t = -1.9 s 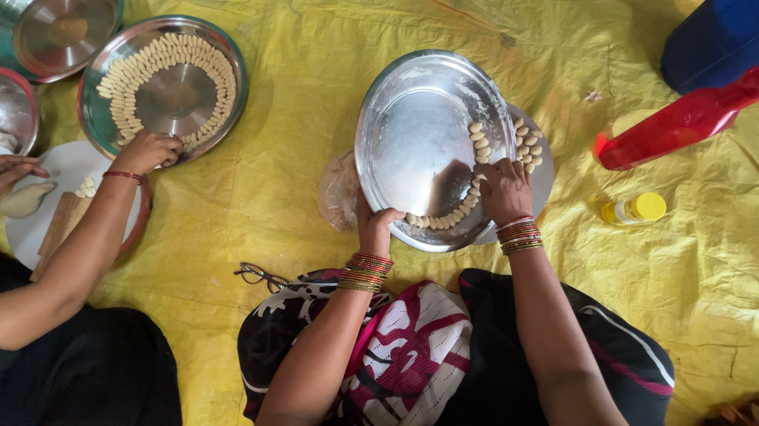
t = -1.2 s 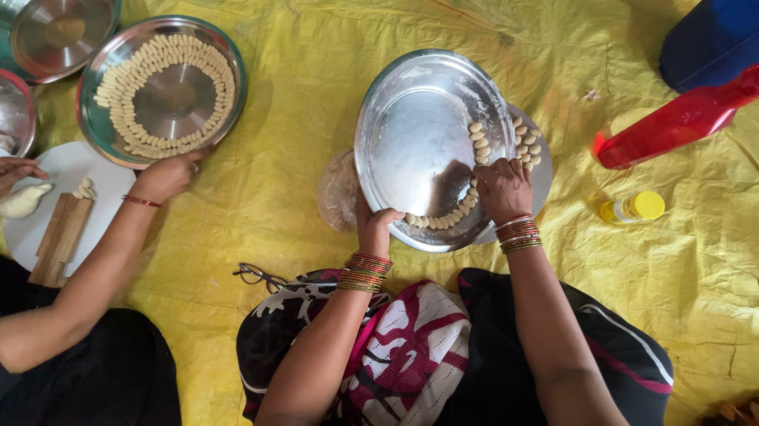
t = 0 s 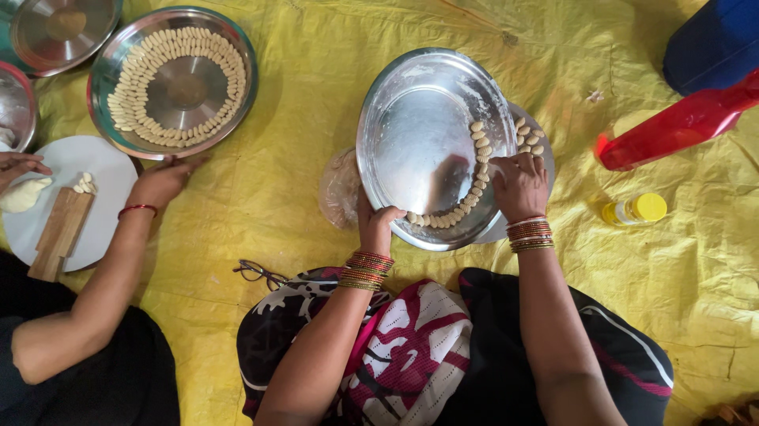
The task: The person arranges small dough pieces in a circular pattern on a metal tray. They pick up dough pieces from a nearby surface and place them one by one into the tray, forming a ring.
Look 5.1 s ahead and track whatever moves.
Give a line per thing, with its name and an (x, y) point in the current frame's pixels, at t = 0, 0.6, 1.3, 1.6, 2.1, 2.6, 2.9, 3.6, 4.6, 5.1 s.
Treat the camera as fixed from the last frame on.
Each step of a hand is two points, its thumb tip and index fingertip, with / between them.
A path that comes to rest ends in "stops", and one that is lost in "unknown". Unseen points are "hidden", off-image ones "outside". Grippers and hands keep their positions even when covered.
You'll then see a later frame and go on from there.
right hand: (499, 175)/(492, 165) (501, 175)/(496, 167) (493, 178)/(488, 168) (498, 176)/(493, 173) (482, 181)/(483, 173) (494, 172)/(497, 167) (493, 172)/(494, 168) (508, 176)/(498, 155) (507, 176)/(491, 162) (513, 176)/(501, 149)

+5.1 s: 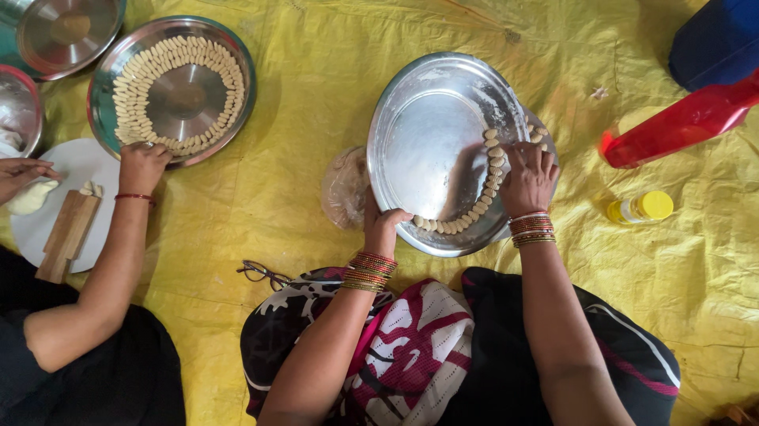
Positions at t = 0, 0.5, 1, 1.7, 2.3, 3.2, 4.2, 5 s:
large flour-dusted steel tray: (448, 154) (454, 155) (453, 155) (456, 156) (451, 155) (340, 118) (366, 117) (419, 129)
left hand: (405, 215)/(391, 178) (408, 216)/(392, 179) (407, 217)/(391, 178) (409, 215)/(392, 176) (405, 215)/(391, 180) (342, 191)/(306, 175) (360, 190)/(328, 173) (395, 210)/(374, 182)
right hand: (516, 174)/(504, 148) (522, 171)/(500, 136) (516, 168)/(492, 149) (523, 172)/(500, 139) (533, 169)/(511, 136) (488, 203)/(491, 190) (447, 184)/(454, 171) (417, 196)/(419, 181)

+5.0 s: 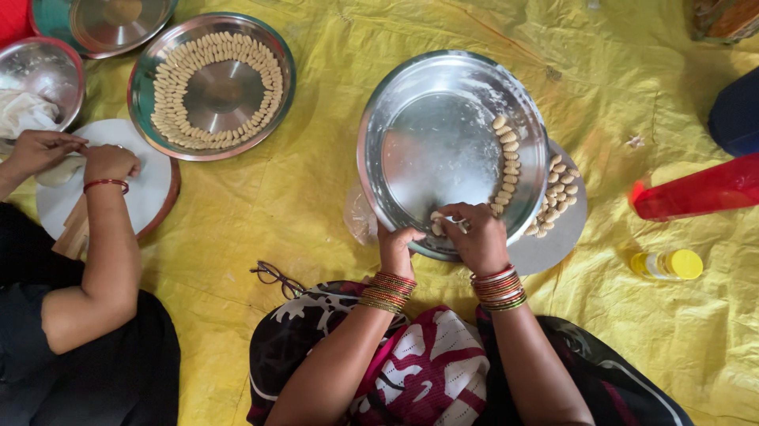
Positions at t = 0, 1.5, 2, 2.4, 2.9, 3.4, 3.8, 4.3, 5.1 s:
large flour-dusted steel tray: (453, 155) (376, 134) (416, 138) (465, 156) (464, 157) (442, 146) (382, 128) (366, 127) (374, 130)
small shell-shaped dough piece: (436, 217) (382, 208) (409, 216) hidden hidden hidden hidden hidden hidden
small shell-shaped dough piece: hidden hidden (503, 188) (431, 220) (426, 224) (412, 217) (378, 205) (366, 202) (372, 204)
left hand: (416, 233)/(399, 200) (375, 215)/(333, 197) (399, 226)/(364, 197) (417, 221)/(407, 206) (417, 217)/(410, 207) (404, 212)/(385, 196) (364, 202)/(347, 193) (352, 200)/(337, 191) (361, 202)/(338, 195)
right hand: (442, 223)/(447, 208) (466, 224)/(467, 216) (504, 196)/(506, 182) (437, 225)/(439, 210) (434, 226)/(430, 216) (515, 198)/(515, 186) (487, 211)/(486, 205) (436, 217)/(441, 202) (472, 197)/(473, 191)

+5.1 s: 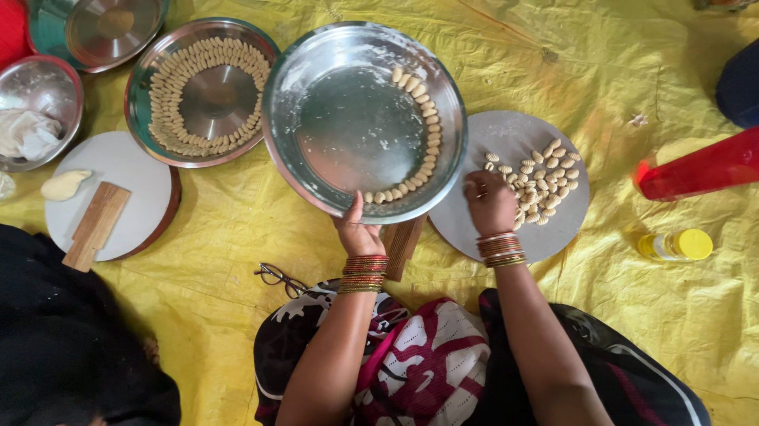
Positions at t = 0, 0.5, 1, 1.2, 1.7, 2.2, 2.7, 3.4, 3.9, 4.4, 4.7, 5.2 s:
large flour-dusted steel tray: (365, 123) (442, 135) (470, 140) (466, 137) (460, 135) (454, 135) (455, 138) (392, 116) (381, 120) (391, 121) (406, 127) (459, 145)
small shell-shaped dough piece: hidden (427, 204) (426, 205) (425, 205) (422, 206) (421, 208) (419, 209) (377, 195) (370, 196) (375, 197) (386, 201) (426, 216)
small shell-shaped dough piece: hidden hidden hidden hidden hidden hidden hidden hidden hidden hidden (522, 164) (459, 181)
left hand: (357, 196)/(335, 191) (409, 206)/(396, 192) (419, 207)/(417, 200) (415, 205)/(415, 200) (413, 204)/(407, 194) (409, 201)/(406, 191) (408, 202)/(401, 191) (367, 197)/(352, 185) (358, 197)/(350, 189) (363, 197)/(355, 188) (374, 198)/(368, 188) (414, 208)/(405, 197)
right hand: (469, 184)/(470, 177) (434, 208)/(431, 193) (431, 208)/(431, 198) (433, 211)/(426, 202) (437, 209)/(430, 193) (431, 213)/(421, 201) (434, 215)/(417, 201) (510, 188)/(504, 186) (478, 193)/(477, 180) (480, 188)/(484, 178) (521, 165)/(520, 156) (468, 190)/(464, 176)

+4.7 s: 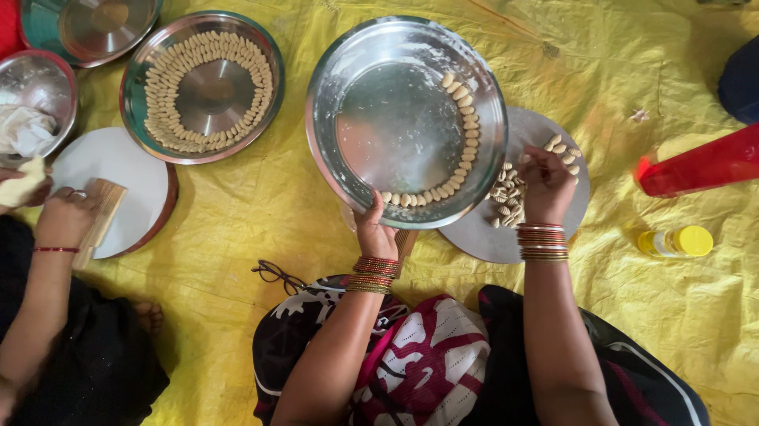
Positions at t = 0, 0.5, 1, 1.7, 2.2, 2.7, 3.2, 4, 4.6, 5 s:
large flour-dusted steel tray: (407, 122) (461, 140) (475, 142) (472, 144) (388, 114) (379, 114) (382, 117) (417, 124) (500, 154) (506, 156)
small shell-shaped dough piece: (387, 196) (427, 212) hidden hidden hidden hidden hidden hidden hidden hidden
small shell-shaped dough piece: (525, 159) (461, 176) (428, 198) (417, 201) (364, 188) (358, 187) (360, 188) (384, 193) hidden hidden
small shell-shaped dough piece: hidden hidden hidden hidden hidden hidden hidden (526, 166) (441, 194) (439, 197)
left hand: (375, 193)/(368, 184) (415, 204)/(406, 192) (418, 205)/(420, 199) (410, 203)/(409, 196) (358, 191)/(356, 183) (350, 191)/(349, 181) (351, 190)/(350, 181) (380, 193)/(372, 179) (430, 205)/(436, 222) (431, 212)/(444, 204)
right hand: (523, 160)/(523, 151) (470, 185)/(466, 171) (435, 201)/(434, 190) (478, 179)/(472, 168) (528, 183)/(527, 176) (476, 201)/(472, 188) (479, 199)/(473, 185) (527, 169)/(529, 159) (446, 196)/(446, 184) (440, 200)/(443, 188)

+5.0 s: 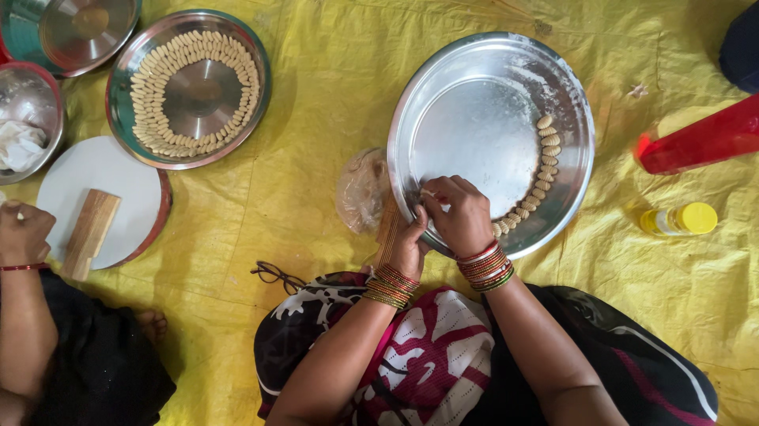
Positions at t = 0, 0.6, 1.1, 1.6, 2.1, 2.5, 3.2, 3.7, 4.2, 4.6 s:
large flour-dusted steel tray: (491, 147) (490, 148) (443, 126) (367, 109) (378, 111) (376, 113) (378, 116) (400, 118) (481, 152) (493, 156)
small shell-shaped dough piece: (425, 193) (420, 196) (389, 188) (341, 182) (347, 182) (346, 183) (348, 183) (364, 185) (419, 204) hidden
small shell-shaped dough piece: hidden hidden hidden hidden hidden hidden hidden (519, 148) (428, 191) (426, 195)
left hand: (419, 208)/(432, 199) (415, 206)/(427, 202) (382, 194)/(394, 191) (336, 192)/(341, 177) (342, 192)/(348, 178) (341, 192)/(344, 178) (345, 192)/(346, 179) (376, 194)/(366, 177) (431, 231)/(429, 211) (437, 236)/(434, 207)
right hand: (426, 196)/(428, 184) (458, 177)/(457, 167) (583, 153)/(583, 147) (484, 189)/(488, 175) (478, 183)/(475, 176) (488, 171)/(487, 166) (465, 188)/(469, 177) (523, 164)/(521, 148) (435, 193)/(430, 183) (431, 194)/(429, 185)

